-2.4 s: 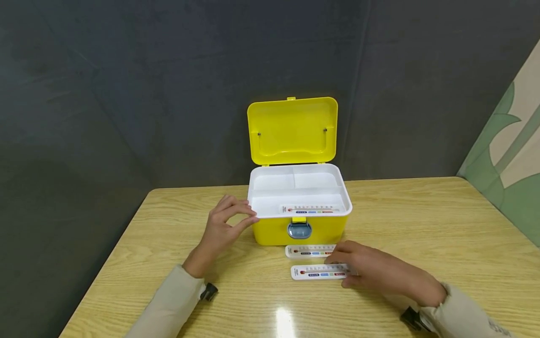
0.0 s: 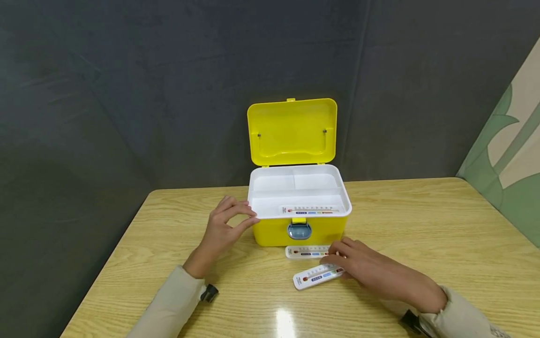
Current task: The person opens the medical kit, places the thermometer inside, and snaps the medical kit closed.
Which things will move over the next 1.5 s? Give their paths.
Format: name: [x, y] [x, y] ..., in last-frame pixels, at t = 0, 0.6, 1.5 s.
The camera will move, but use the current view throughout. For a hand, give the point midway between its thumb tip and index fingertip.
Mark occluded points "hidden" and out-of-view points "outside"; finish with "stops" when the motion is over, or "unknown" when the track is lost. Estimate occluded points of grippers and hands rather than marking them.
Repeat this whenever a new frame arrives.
white thermometer: [321, 274] [324, 270] [318, 242]
right hand: [336, 269] [342, 264] [339, 241]

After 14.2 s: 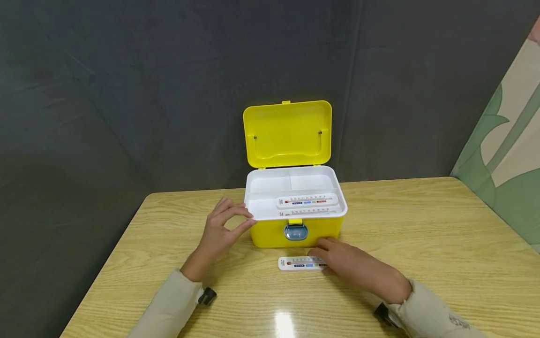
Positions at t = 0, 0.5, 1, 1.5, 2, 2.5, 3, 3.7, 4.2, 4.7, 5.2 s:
white thermometer: [308, 263] [308, 263] [305, 264] [304, 263] [304, 265] [302, 265] [301, 263] [301, 259] [302, 253] [306, 245] [305, 244]
right hand: [321, 263] [321, 264] [320, 262] [318, 263] [319, 263] [318, 262] [316, 260] [315, 257] [320, 251] [323, 246] [321, 245]

